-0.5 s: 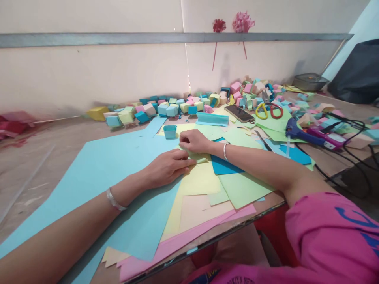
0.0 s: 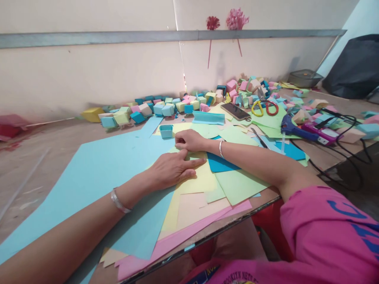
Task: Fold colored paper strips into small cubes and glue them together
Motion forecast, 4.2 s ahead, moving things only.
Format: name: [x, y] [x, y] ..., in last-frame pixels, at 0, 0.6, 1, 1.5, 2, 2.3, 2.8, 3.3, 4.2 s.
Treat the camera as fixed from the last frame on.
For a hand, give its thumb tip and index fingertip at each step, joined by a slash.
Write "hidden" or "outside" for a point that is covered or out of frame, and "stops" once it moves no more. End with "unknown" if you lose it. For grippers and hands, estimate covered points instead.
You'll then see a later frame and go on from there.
light green paper square: [192, 157] [176, 155] [177, 157] [177, 146] [169, 137] [165, 133] [160, 129] stops
left hand: [195, 173]/[204, 161] [195, 177]/[200, 169] [196, 182]/[185, 191] [166, 140]/[158, 134] [157, 137]/[156, 141] [149, 131]/[148, 135] [151, 130]/[152, 141] [123, 124]/[133, 120] [154, 138]/[146, 117]
right hand: [179, 145]/[178, 146] [177, 146]/[178, 147] [177, 146]/[177, 147] [177, 129]/[180, 132] [174, 145]/[177, 143] [177, 142]/[181, 142] [169, 143]/[172, 143] [173, 141]/[171, 126] [171, 136]/[170, 120]

